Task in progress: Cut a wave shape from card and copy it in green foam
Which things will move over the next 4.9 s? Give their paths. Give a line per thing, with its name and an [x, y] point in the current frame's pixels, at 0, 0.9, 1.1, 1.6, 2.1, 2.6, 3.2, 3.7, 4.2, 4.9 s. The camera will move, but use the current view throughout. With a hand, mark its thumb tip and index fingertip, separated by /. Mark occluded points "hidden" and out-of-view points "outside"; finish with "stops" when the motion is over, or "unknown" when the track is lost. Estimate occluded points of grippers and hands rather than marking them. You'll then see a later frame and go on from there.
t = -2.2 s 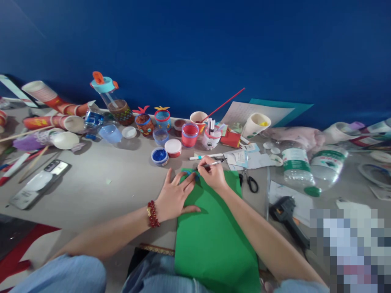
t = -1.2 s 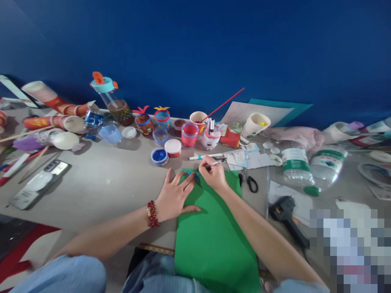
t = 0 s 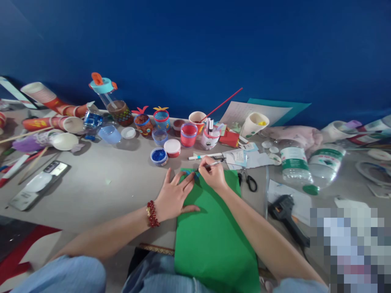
black and white pen: [211, 165] [212, 168] [212, 168] [212, 167] [212, 166] [216, 164] [218, 163] [220, 163] [223, 163] [219, 177]
right hand: [201, 168]/[203, 170] [202, 170]/[204, 173] [202, 171]/[204, 174] [202, 170]/[204, 174] [203, 169]/[205, 172] [205, 166]/[208, 170] [207, 165]/[210, 170] [208, 165]/[212, 169] [212, 165]/[214, 170] [208, 170]/[204, 167]

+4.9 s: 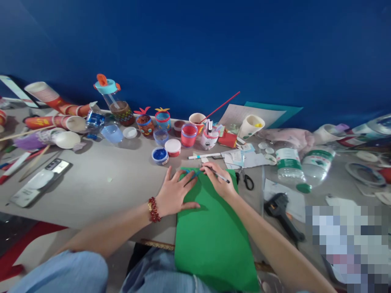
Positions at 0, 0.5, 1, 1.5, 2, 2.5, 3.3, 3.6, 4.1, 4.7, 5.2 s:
black and white pen: [218, 175] [216, 178] [218, 176] [224, 168] [220, 166] [220, 167] [219, 170] [217, 171] stops
left hand: [200, 206]/[198, 178] [201, 205]/[199, 176] [198, 191]/[199, 176] [200, 192]/[200, 175] [200, 192]/[201, 174] [200, 192]/[201, 174] [194, 180]/[200, 175] [192, 177]/[201, 174] stops
right hand: [207, 169]/[203, 166] [206, 172]/[202, 169] [207, 171]/[203, 168] [213, 166]/[211, 166] [210, 168]/[209, 172] [210, 168]/[209, 171] [210, 173]/[207, 175] [208, 175]/[206, 176] stops

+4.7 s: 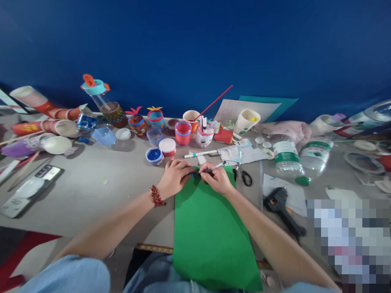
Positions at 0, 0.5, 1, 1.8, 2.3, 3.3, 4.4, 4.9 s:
black and white pen: [212, 168] [212, 168] [211, 168] [211, 167] [213, 166] [216, 164] [209, 181] [208, 181]
left hand: [189, 176]/[197, 171] [189, 175]/[197, 171] [190, 175]/[197, 171] [189, 175]/[197, 171] [190, 175]/[196, 171] [191, 175]/[197, 171] [189, 176]/[195, 170] [173, 169]/[186, 156]
right hand: [203, 174]/[201, 175] [202, 174]/[201, 175] [202, 173]/[201, 175] [202, 172]/[202, 175] [204, 169]/[204, 173] [207, 167]/[206, 171] [201, 172]/[197, 174] [200, 172]/[196, 175]

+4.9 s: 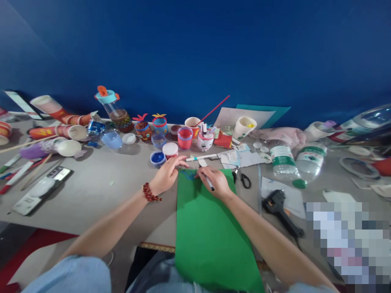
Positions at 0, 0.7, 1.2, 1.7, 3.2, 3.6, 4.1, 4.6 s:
black and white pen: [208, 182] [209, 180] [210, 179] [197, 162] [193, 168] stops
blue card wave template: [191, 174] [190, 175] [189, 175] [187, 177] [183, 177] stops
left hand: [175, 170]/[188, 158] [192, 197]/[192, 184] [201, 209]/[194, 184] [202, 215]/[193, 186] [203, 217]/[191, 190] stops
right hand: [201, 174]/[197, 176] [201, 174]/[197, 176] [202, 174]/[197, 173] [191, 166]/[189, 166] [185, 170]/[183, 172] [186, 170]/[186, 173] [189, 172]/[188, 175] [186, 171]/[185, 173]

